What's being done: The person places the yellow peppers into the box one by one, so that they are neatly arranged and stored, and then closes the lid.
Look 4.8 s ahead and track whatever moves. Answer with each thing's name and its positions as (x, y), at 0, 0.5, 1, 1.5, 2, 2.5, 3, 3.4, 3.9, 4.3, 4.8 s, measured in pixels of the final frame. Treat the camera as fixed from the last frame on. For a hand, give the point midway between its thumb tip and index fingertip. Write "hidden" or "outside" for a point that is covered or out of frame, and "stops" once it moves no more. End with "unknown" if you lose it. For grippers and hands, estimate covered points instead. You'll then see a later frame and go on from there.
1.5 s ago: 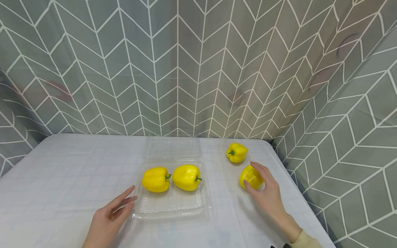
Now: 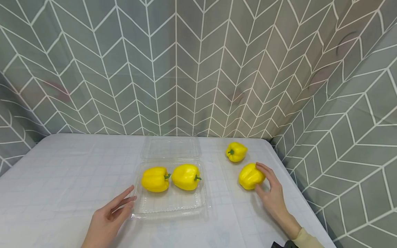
yellow bell pepper: (251, 176) (250, 176) (250, 176) (249, 176) (249, 177) (249, 177) (244, 177) (240, 178) (233, 179) (225, 180) (213, 183)
right hand: (256, 178) (252, 176) (251, 174) (251, 176) (250, 176) (251, 175) (245, 176) (242, 177) (235, 178) (226, 178) (214, 181)

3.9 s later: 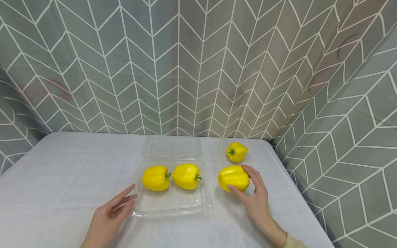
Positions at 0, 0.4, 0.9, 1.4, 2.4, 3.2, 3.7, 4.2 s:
yellow bell pepper: (234, 179) (225, 179) (214, 182) (202, 186) (173, 192) (160, 194) (159, 194) (156, 196)
right hand: (235, 177) (226, 177) (214, 180) (202, 183) (172, 190) (156, 191) stops

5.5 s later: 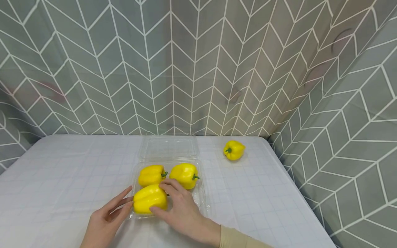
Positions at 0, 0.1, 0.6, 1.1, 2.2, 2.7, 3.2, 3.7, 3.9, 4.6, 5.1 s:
right hand: (151, 199) (151, 199) (153, 197) (163, 191) (191, 173) (206, 165) (221, 160) (227, 157) (229, 157) (239, 156) (243, 154)

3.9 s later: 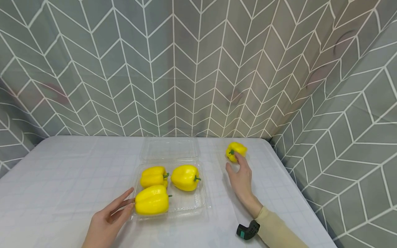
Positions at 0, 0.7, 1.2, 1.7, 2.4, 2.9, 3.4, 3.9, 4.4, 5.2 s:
yellow bell pepper: (236, 152) (241, 152) (243, 152) (243, 151) (243, 150) (243, 150) (242, 151) (240, 153) (235, 157) (226, 164)
right hand: (231, 159) (240, 158) (244, 156) (245, 152) stops

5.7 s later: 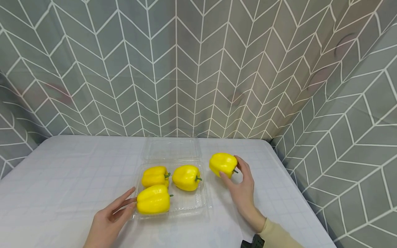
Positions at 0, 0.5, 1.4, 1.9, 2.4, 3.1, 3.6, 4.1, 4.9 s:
yellow bell pepper: (223, 165) (214, 169) (193, 188) (190, 192) (188, 193) (186, 196) (186, 197) (187, 198) (197, 202)
clear plastic clamshell box: (171, 183) (171, 183) (171, 183) (171, 183) (171, 183) (171, 183) (171, 183) (171, 183) (181, 186)
left hand: (133, 196) (133, 195) (133, 195) (132, 196) (132, 196) (133, 196) (133, 196) (134, 196) (143, 198)
right hand: (227, 166) (218, 170) (198, 187) (195, 190) (193, 192) (192, 195) (191, 198) (190, 198) (203, 196)

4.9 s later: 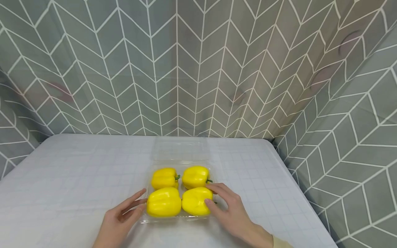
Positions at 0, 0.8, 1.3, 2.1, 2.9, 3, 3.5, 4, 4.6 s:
left hand: (144, 198) (148, 175) (150, 166) (149, 165) (149, 164) (149, 164) (150, 168) (149, 166) (145, 175)
right hand: (203, 196) (215, 171) (215, 164) (215, 164) (215, 163) (214, 163) (214, 166) (219, 165) (220, 179)

